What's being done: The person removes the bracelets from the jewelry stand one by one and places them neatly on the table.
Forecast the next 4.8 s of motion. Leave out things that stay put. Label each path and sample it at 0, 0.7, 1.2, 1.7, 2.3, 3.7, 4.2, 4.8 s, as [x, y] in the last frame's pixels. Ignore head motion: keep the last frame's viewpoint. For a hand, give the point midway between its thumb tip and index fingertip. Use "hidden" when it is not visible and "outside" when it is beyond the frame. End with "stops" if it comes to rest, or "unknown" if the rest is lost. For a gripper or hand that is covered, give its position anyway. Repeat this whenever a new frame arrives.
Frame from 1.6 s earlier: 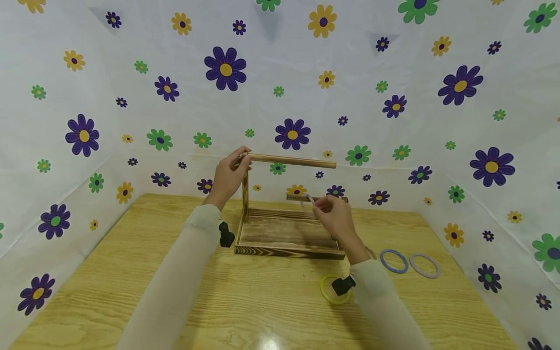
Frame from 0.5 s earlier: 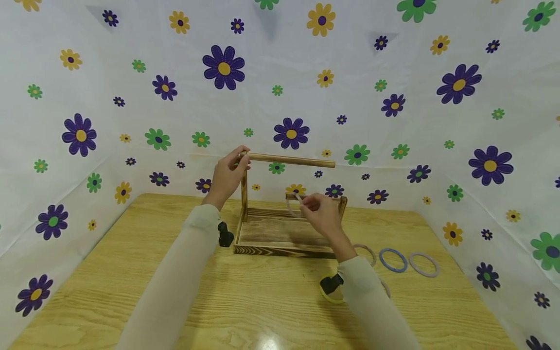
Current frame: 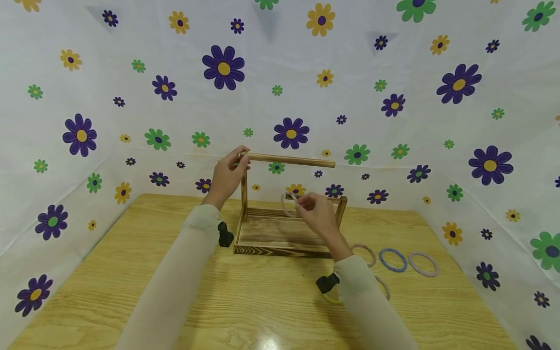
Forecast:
pale pink bracelet: [291, 204] [288, 210] [291, 220] [292, 231] [293, 243] [292, 265] [291, 270] [289, 274]
right hand: [297, 204] [297, 211] [301, 219] [304, 226] [305, 235] [303, 253] [301, 257] [299, 260]

